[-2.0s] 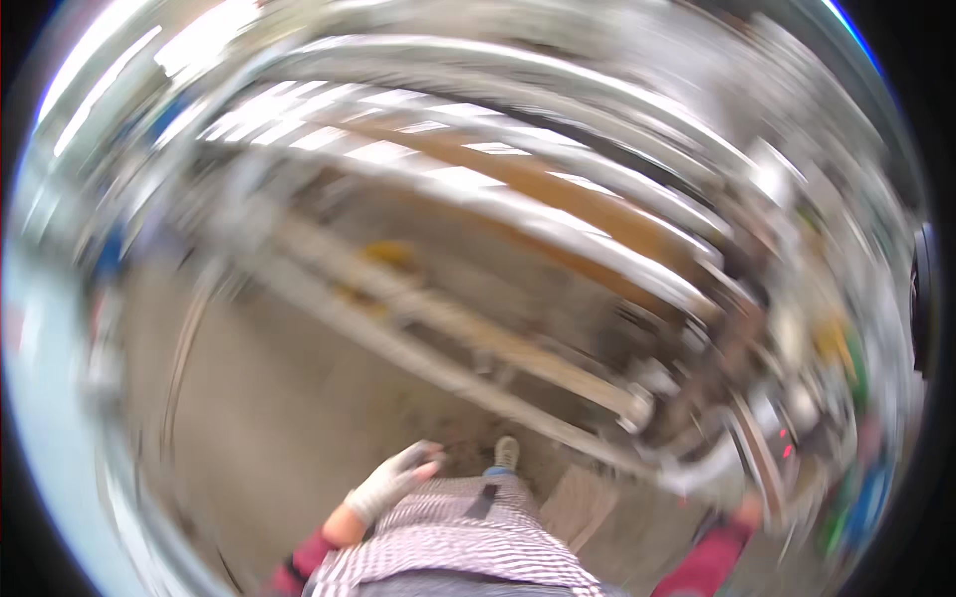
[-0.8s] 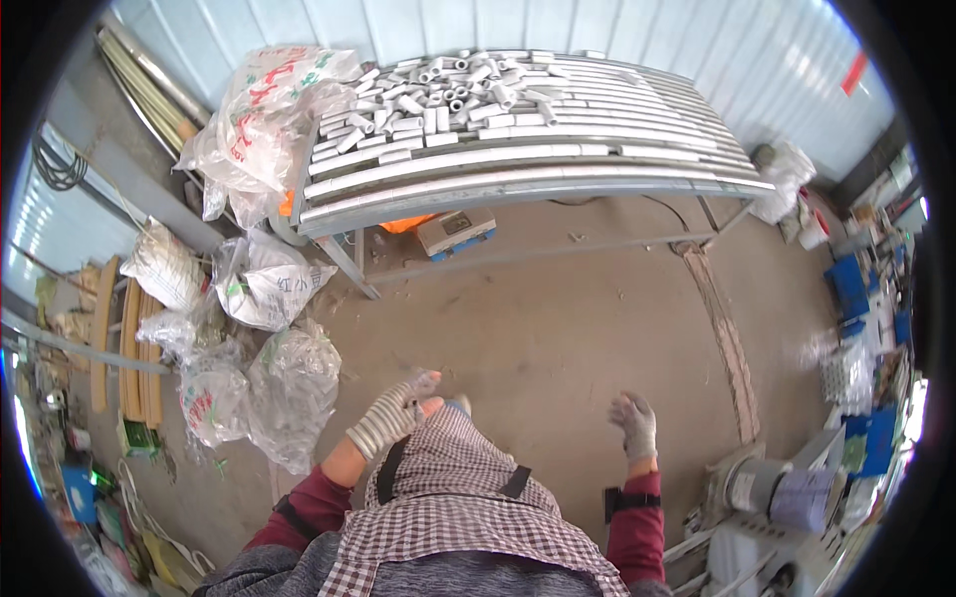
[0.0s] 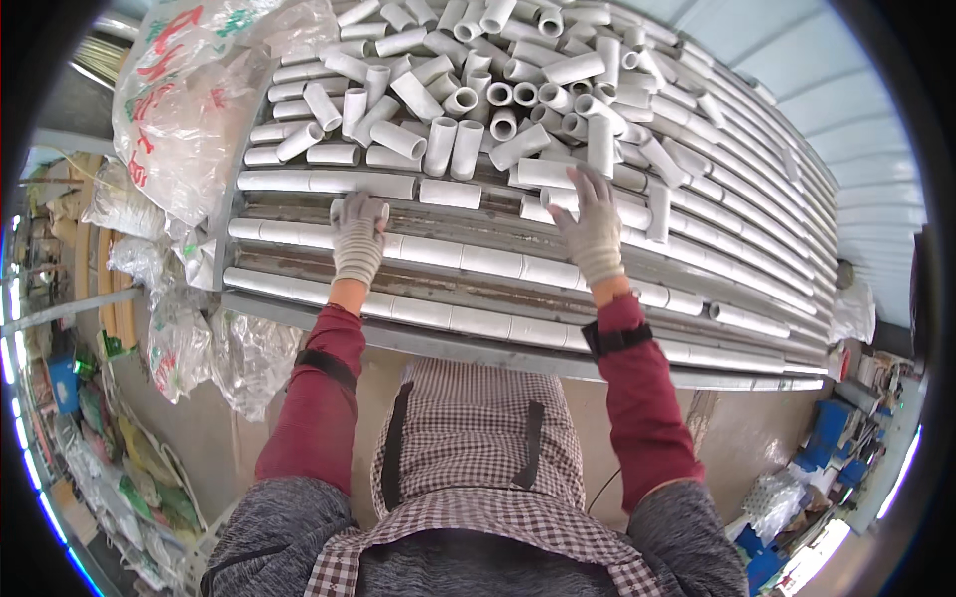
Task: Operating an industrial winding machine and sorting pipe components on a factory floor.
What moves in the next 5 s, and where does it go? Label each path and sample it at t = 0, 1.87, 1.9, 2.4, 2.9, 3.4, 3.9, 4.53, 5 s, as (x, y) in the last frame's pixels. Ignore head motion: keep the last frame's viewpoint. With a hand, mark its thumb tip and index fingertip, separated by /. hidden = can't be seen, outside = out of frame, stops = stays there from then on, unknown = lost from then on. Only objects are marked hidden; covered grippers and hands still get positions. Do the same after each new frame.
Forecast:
short white tube: (415, 97) (415, 97) (415, 97) (415, 97) (415, 97) (415, 97) (415, 97) (388, 125) (359, 138)
short white tube: hidden (427, 208) (428, 211) (499, 254) (499, 254) (499, 254) (499, 254) hidden hidden
short white tube: hidden (474, 167) (481, 178) (492, 181) (472, 173) (403, 172) (403, 172) (403, 172) hidden
short white tube: (354, 112) (354, 112) (354, 112) (354, 112) (354, 112) (354, 112) (354, 112) (341, 120) (282, 195)
left hand: (377, 224)/(376, 203) (409, 205)/(402, 183) (412, 213)/(409, 189) (434, 203)/(444, 177) (458, 190)/(462, 164) (382, 158)/(377, 132) (380, 144)/(396, 132) (357, 137)/(379, 99) (277, 200)/(286, 176)
right hand: (554, 206)/(572, 171) (475, 191)/(487, 160) (486, 203)/(494, 170) (549, 205)/(546, 175) (494, 192)/(500, 155) (603, 168)/(639, 152) (467, 181)/(471, 150) (419, 201)/(416, 164) (364, 160)/(381, 133)

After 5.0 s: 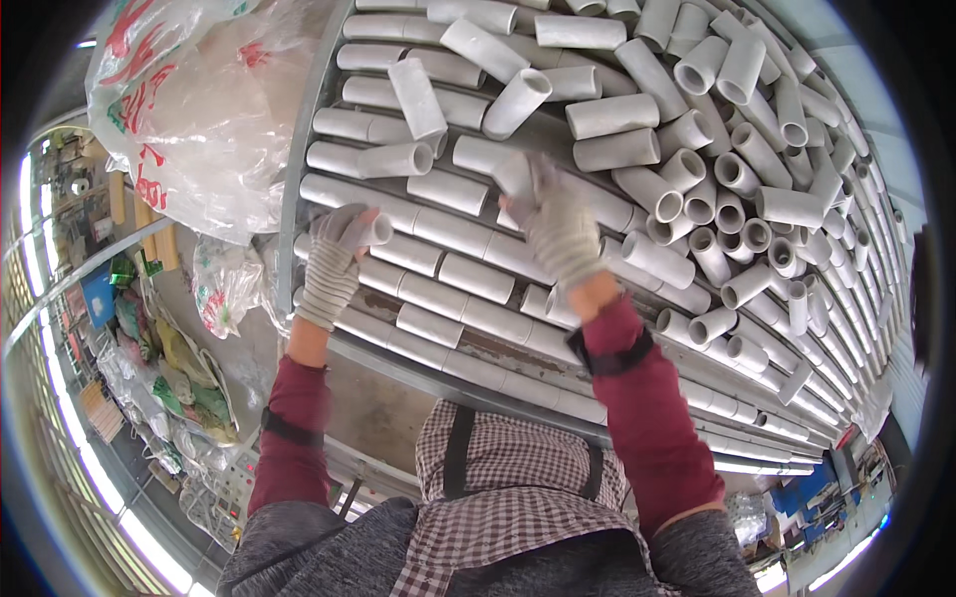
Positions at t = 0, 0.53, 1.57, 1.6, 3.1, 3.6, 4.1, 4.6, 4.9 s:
short white tube: hidden hidden (538, 255) (538, 255) (538, 255) (538, 255) (584, 278) hidden hidden
short white tube: hidden hidden (557, 307) (557, 307) (557, 307) (557, 307) (557, 307) (635, 349) (639, 351)
short white tube: hidden hidden (727, 339) (727, 339) (726, 333) (717, 407) hidden hidden hidden
short white tube: hidden hidden (746, 351) (746, 351) (746, 351) (746, 351) (740, 362) (760, 394) (760, 394)
short white tube: hidden hidden hidden hidden (567, 244) (589, 195) (589, 198) (589, 198) hidden
left hand: (362, 231)/(374, 202) (403, 189)/(409, 149) (506, 267)/(526, 233) (522, 284)/(549, 252) (547, 265)/(574, 246) (601, 243)/(628, 232) (645, 333)/(650, 301) (654, 377)/(682, 352) (570, 363)/(592, 337)
right hand: (494, 203)/(518, 155) (570, 275)/(576, 229) (649, 273)/(680, 243) (663, 274)/(692, 248) (704, 354)/(725, 317) (733, 420)/(738, 395) (738, 367)/(758, 344) (755, 413)/(773, 399) (779, 384)/(797, 366)

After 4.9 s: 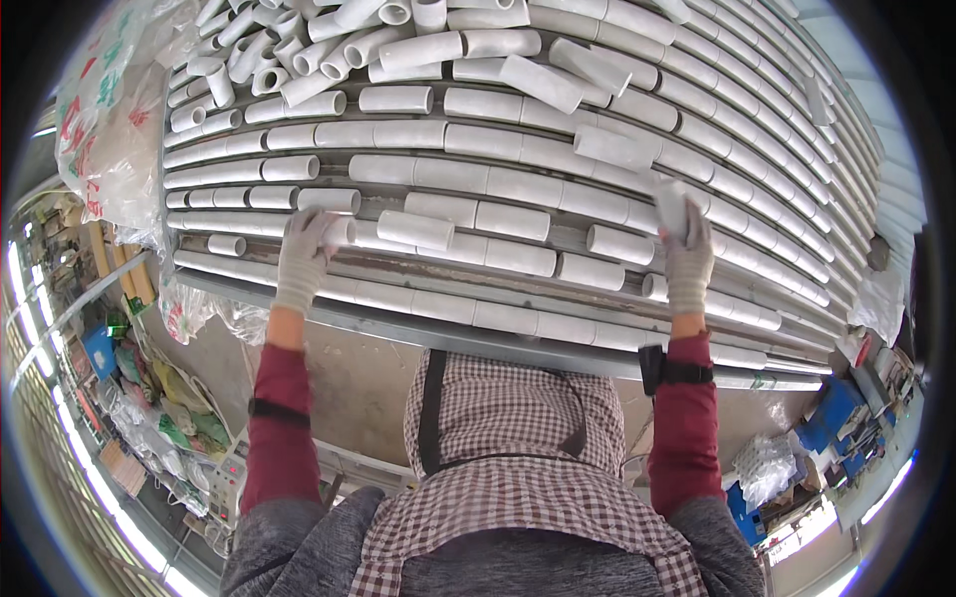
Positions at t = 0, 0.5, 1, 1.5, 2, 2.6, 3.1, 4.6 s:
short white tube: (672, 212) (646, 251) hidden hidden hidden hidden hidden hidden
short white tube: (614, 148) (614, 148) (614, 148) (602, 198) (588, 247) (591, 264) (591, 264) hidden
short white tube: (541, 84) (541, 84) (541, 84) (541, 84) (508, 96) (442, 89) hidden hidden
short white tube: (589, 66) (589, 66) (589, 66) (589, 66) (589, 66) (507, 38) (575, 305) hidden
short white tube: (415, 230) (423, 227) (366, 268) (332, 255) hidden hidden hidden hidden
left hand: (329, 251)/(329, 218) (428, 245)/(429, 215) (384, 286)/(380, 259) (474, 148)/(484, 113) (499, 123)/(503, 80) (430, 100)/(428, 40) (436, 312)/(463, 266) (443, 139)/(445, 107)
right hand: (665, 235)/(687, 203) (654, 270)/(676, 245) (604, 215)/(623, 178) (632, 222)/(647, 200) (607, 244)/(620, 215) (513, 73)/(521, 49) (579, 337)/(581, 301) (603, 262)/(602, 232)

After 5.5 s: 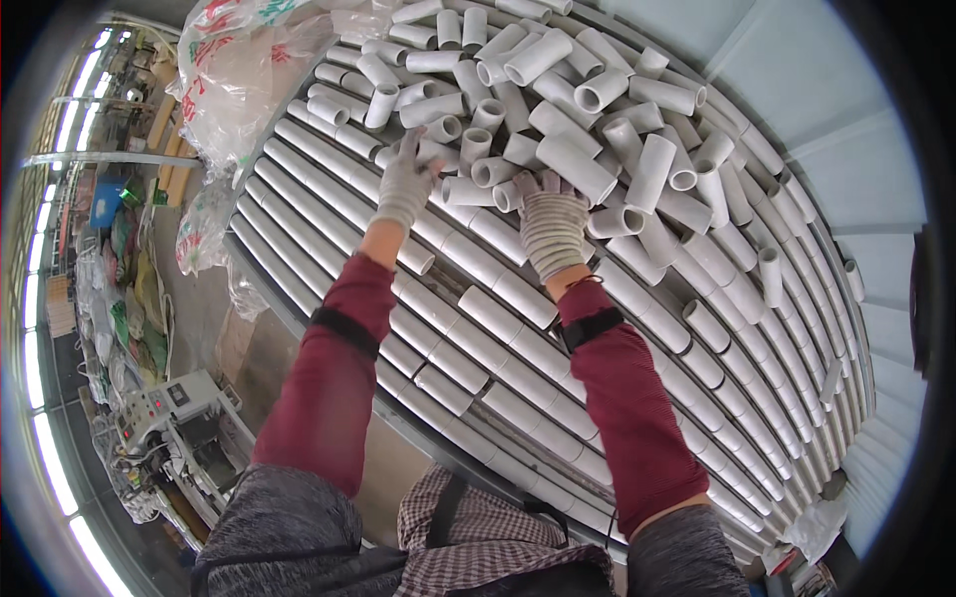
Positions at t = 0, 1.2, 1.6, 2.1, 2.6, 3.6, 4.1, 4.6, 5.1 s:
short white tube: (432, 109) (432, 109) (432, 109) (375, 125) (372, 121) hidden hidden hidden hidden
left hand: (435, 162)/(421, 129) (420, 186)/(410, 165) (411, 121)/(405, 108) (365, 128)/(359, 128) (355, 109)/(361, 112) (398, 116)/(399, 84) (351, 158)/(332, 128) (539, 238)/(548, 209) (591, 248)/(590, 207)
right hand: (522, 205)/(525, 175) (495, 226)/(505, 177) (502, 189)/(525, 167) (495, 168)/(515, 155) (501, 159)/(511, 154) (487, 174)/(483, 148) (517, 247)/(506, 202) (612, 282)/(629, 249) (633, 252)/(655, 218)

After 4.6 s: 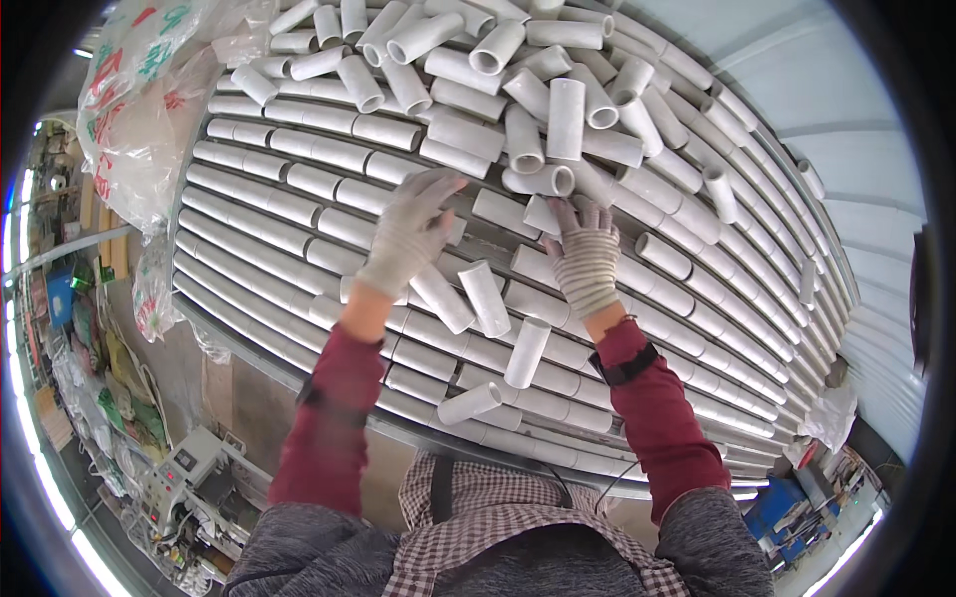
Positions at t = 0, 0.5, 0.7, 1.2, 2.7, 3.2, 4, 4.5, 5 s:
short white tube: (441, 297) (441, 297) (441, 297) (441, 297) (441, 297) (441, 297) (440, 313) (503, 354) (498, 344)
left hand: (463, 214)/(465, 182) (524, 207)/(512, 165) (527, 214)/(537, 171) (485, 192)/(486, 166) (427, 211)/(439, 176) (451, 206)/(455, 175) (426, 321)/(429, 289) (501, 360)/(482, 330) (495, 349)/(474, 323)
right hand: (553, 236)/(562, 199) (569, 199)/(584, 160) (636, 257)/(653, 222) (614, 257)/(623, 220) (502, 270)/(506, 243) (597, 230)/(601, 202) (763, 347)/(782, 351) (756, 320)/(768, 318) (765, 337)/(772, 339)

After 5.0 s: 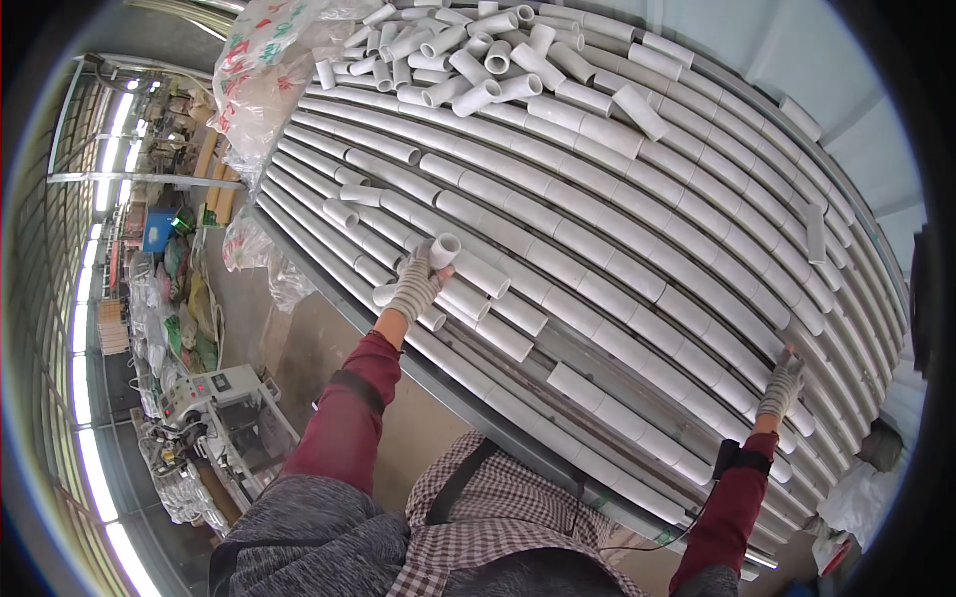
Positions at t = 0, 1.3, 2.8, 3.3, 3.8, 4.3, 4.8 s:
short white tube: (816, 233) (816, 233) (810, 223) (638, 393) hidden hidden hidden
short white tube: (387, 294) (387, 294) (387, 294) (387, 294) (387, 294) (415, 296) (473, 367)
short white tube: (441, 252) (347, 187) hidden hidden hidden hidden hidden
left hand: (449, 269)/(434, 240) (349, 203)/(348, 196) (759, 314)/(767, 305) (469, 298)/(468, 264) (560, 369)/(585, 346) (420, 308)/(422, 269) (462, 353)/(470, 336)
right hand: (788, 345)/(803, 358) (811, 435)/(816, 444) (797, 237)/(816, 226) (637, 424)/(651, 382) (608, 414)/(632, 390) (469, 324)/(471, 291) (521, 398)/(532, 365)

